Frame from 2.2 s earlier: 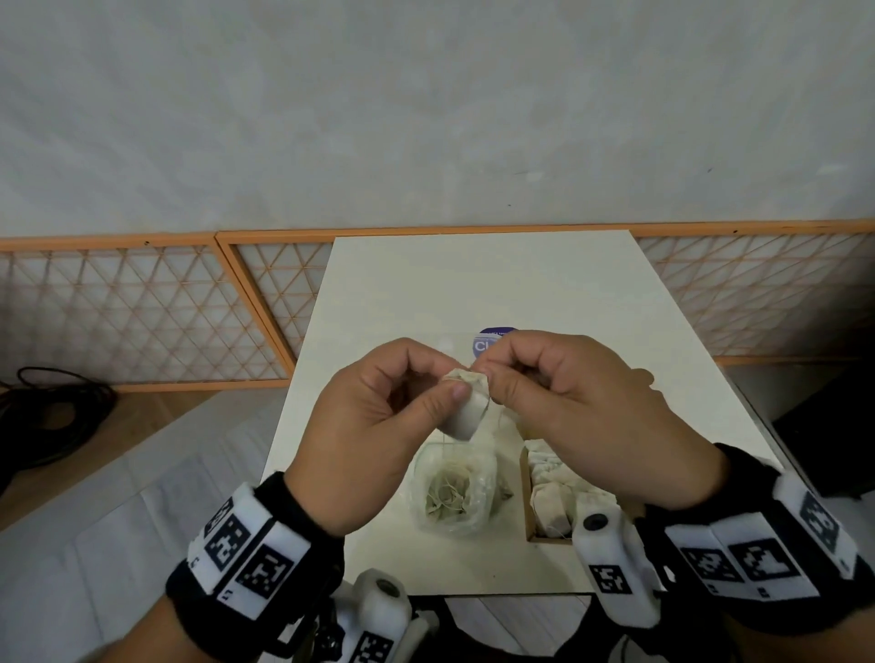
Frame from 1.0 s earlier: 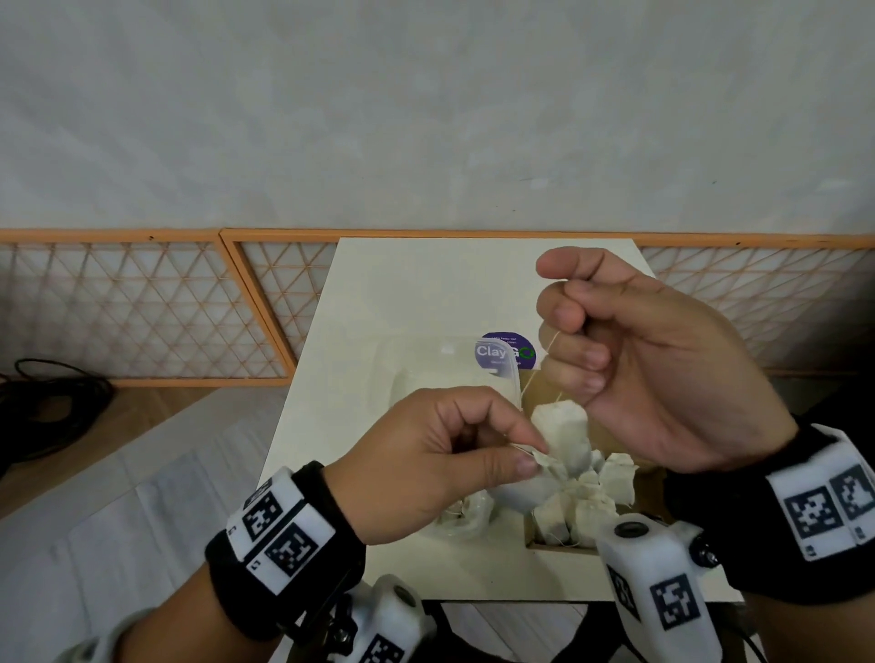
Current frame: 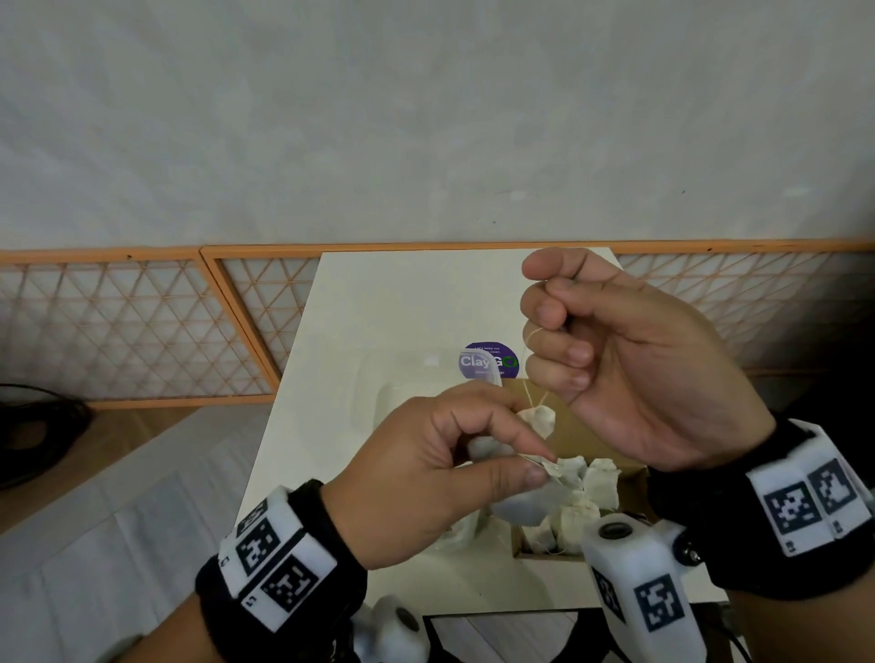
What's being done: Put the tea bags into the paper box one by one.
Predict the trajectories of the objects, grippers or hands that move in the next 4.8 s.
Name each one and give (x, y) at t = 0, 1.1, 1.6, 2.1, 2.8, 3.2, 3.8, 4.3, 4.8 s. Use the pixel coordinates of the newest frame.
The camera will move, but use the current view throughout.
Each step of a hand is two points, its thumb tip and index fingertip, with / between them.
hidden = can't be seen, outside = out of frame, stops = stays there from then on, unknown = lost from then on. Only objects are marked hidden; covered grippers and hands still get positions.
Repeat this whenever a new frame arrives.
white tea bag bunch: (530, 495) (501, 474) (505, 408) (499, 384) (678, 450) (610, 493) (598, 479) (605, 462) hidden
white tea bag: (537, 421) (494, 412) (501, 372) hidden hidden hidden hidden hidden hidden
white tea bag bunch: hidden hidden hidden hidden hidden hidden hidden (446, 481) (469, 417)
left hand: (535, 476)/(543, 458) (487, 470)/(494, 461) (493, 410)/(494, 402) (497, 378)/(493, 350) (443, 481)/(439, 477) (438, 504)/(438, 477) (446, 510)/(450, 505) (441, 455)/(445, 461) (434, 399)/(439, 394)
right hand: (554, 294)/(533, 271) (519, 392)/(507, 392) (516, 370)/(520, 395) (510, 383)/(510, 399) (683, 453)/(688, 457) (611, 503)/(624, 505) (602, 477)/(611, 488) (487, 475)/(483, 437) (476, 431)/(468, 402)

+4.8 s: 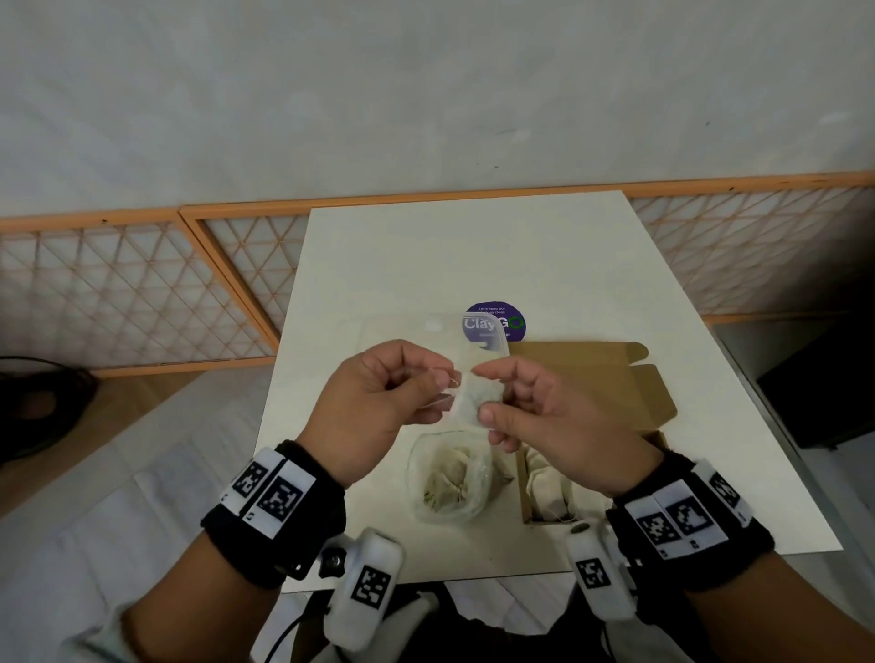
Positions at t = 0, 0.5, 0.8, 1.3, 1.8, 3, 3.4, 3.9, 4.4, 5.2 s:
white tea bag bunch: (477, 399) (504, 384) (498, 382) (474, 387) (447, 373) (429, 426) (476, 427) (461, 429) (460, 434) (449, 376)
white tea bag: hidden hidden hidden hidden hidden (484, 393) (473, 379) hidden hidden hidden
left hand: (439, 381)/(444, 376) (417, 360)/(410, 331) (452, 385)/(453, 385) (461, 375)/(456, 378) (422, 358)/(418, 365) (404, 411)/(415, 416) (446, 410)/(452, 418) (441, 395)/(449, 396) (447, 397)/(448, 395) (432, 354)/(417, 340)
right hand: (485, 412)/(475, 381) (504, 398)/(497, 373) (496, 382)/(494, 365) (472, 393)/(481, 389) (453, 419)/(452, 420) (489, 395)/(494, 408) (488, 404)/(473, 412) (476, 424)/(472, 443) (472, 411)/(441, 382) (453, 407)/(431, 401)

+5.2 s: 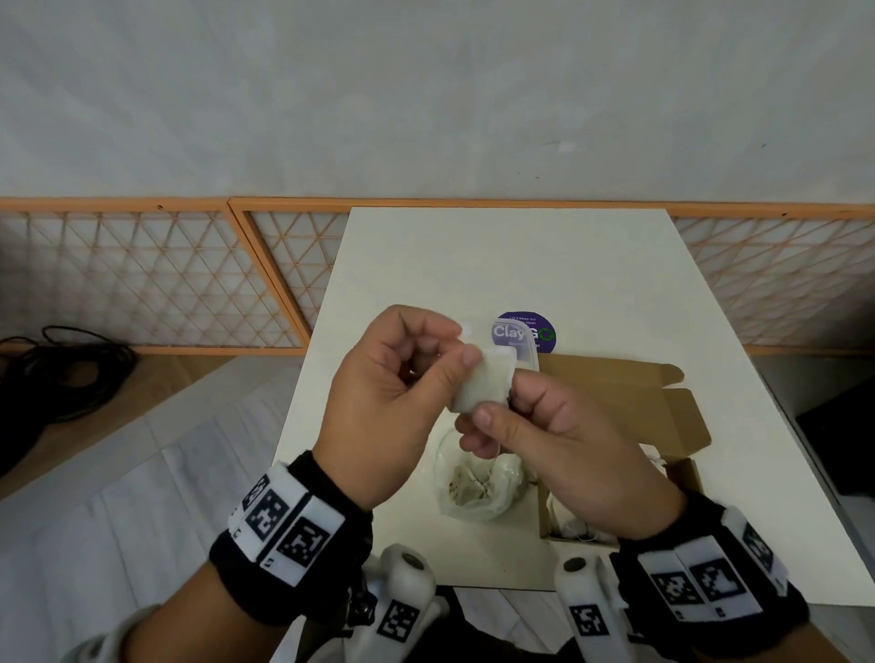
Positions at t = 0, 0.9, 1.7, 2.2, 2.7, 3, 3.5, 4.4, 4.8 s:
white tea bag bunch: (485, 379) (456, 390) (442, 388) (474, 449) (521, 456) (493, 431) (465, 446) (466, 386) (462, 390)
white tea bag: hidden hidden hidden (521, 424) (498, 404) (495, 389) (480, 399) hidden hidden
left hand: (471, 356)/(457, 341) (455, 377)/(449, 390) (444, 381)/(438, 387) (473, 451)/(469, 450) (518, 455)/(512, 451) (492, 427)/(490, 432) (467, 437)/(462, 438) (465, 382)/(461, 371) (463, 381)/(451, 366)
right hand: (486, 411)/(464, 403) (469, 464)/(492, 457) (484, 417)/(494, 429) (512, 376)/(516, 391) (504, 362)/(505, 382) (505, 360)/(504, 375) (515, 363)/(521, 367) (491, 356)/(473, 377) (486, 355)/(459, 374)

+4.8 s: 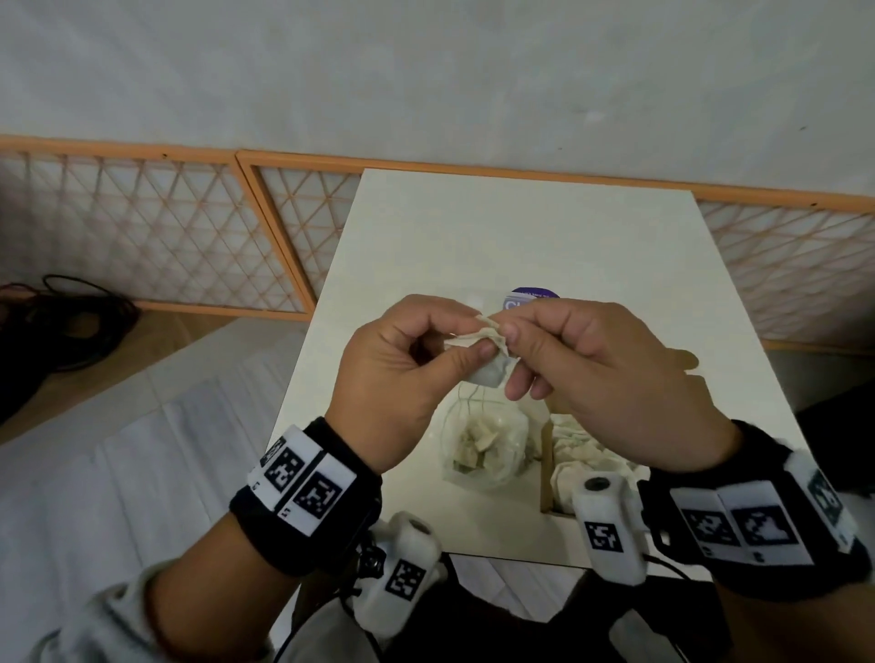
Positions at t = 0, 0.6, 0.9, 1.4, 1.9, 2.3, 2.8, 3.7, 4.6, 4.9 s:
white tea bag bunch: (484, 358) (476, 363) (458, 371) (468, 403) (514, 433) (515, 426) (483, 363) (527, 378) (507, 356) (492, 349)
white tea bag: hidden hidden hidden (532, 390) (546, 375) (560, 362) (569, 390) (548, 338) hidden hidden
left hand: (485, 349)/(474, 332) (482, 342)/(485, 329) (462, 350)/(467, 338) (475, 385)/(474, 375) (522, 415)/(523, 405) (515, 408)/(522, 402) (491, 348)/(495, 338) (529, 359)/(529, 343) (509, 347)/(497, 301) (492, 336)/(482, 339)
right hand: (513, 322)/(483, 341) (493, 412)/(477, 402) (497, 435)/(496, 432) (538, 377)/(540, 388) (570, 362)/(553, 372) (587, 339)/(580, 346) (596, 385)/(589, 373) (560, 344)/(546, 304) (517, 370)/(505, 366) (511, 359)/(505, 349)

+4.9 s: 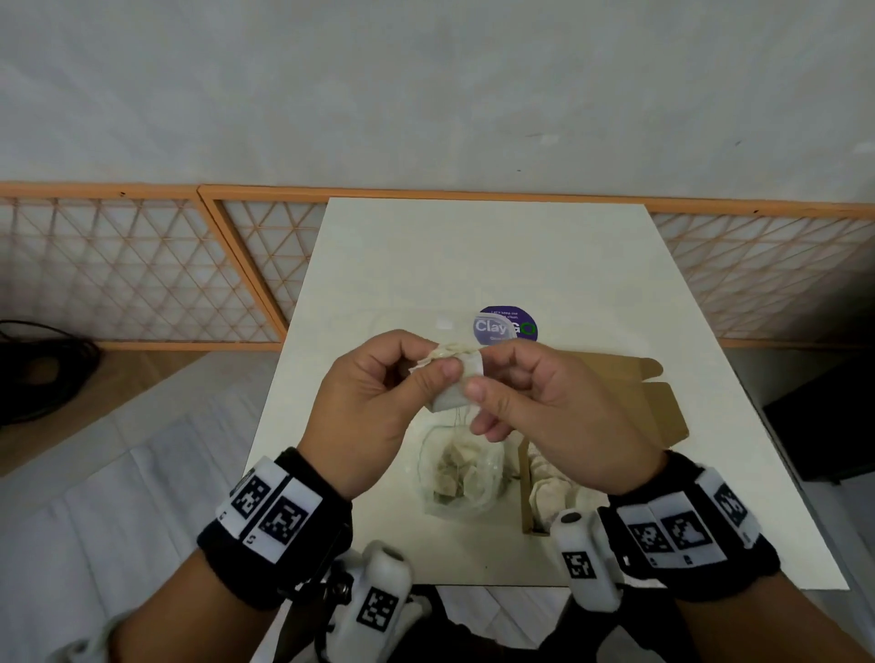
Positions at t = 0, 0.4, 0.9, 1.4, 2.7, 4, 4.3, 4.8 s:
white tea bag bunch: (454, 377) (396, 399) (405, 411) (446, 474) (510, 487) (500, 409) (579, 401) (644, 490)
left hand: (452, 365)/(444, 368) (392, 384)/(390, 387) (398, 400)/(396, 401) (444, 459)/(444, 460) (514, 475)/(516, 472) (502, 401)/(496, 381) (500, 406)/(495, 365) (459, 465)/(458, 462)
right hand: (473, 386)/(468, 376) (470, 449)/(450, 451) (469, 452)/(465, 457) (498, 415)/(500, 421) (571, 366)/(569, 353) (501, 433)/(486, 410) (587, 415)/(582, 405) (650, 504)/(672, 510)

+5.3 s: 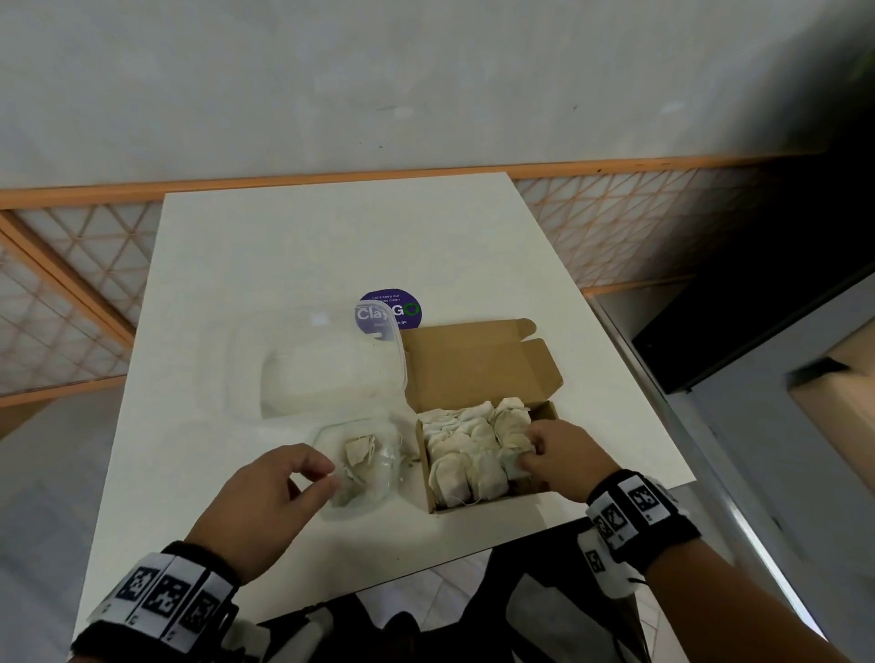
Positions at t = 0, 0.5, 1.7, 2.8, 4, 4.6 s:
white tea bag: hidden (356, 453) (349, 443) (338, 407) (307, 473) (343, 459)
white tea bag: hidden hidden hidden (332, 490) (338, 448) (350, 411)
left hand: (334, 478)/(330, 478) (319, 483)/(317, 473) (355, 427)/(351, 402) (321, 400)/(325, 404) (313, 465)/(305, 480) (339, 443)/(327, 456)
right hand: (526, 461)/(538, 461) (440, 428)/(442, 421) (358, 405)/(354, 422) (363, 376)/(362, 409) (366, 430)/(337, 397) (386, 379)/(354, 361)

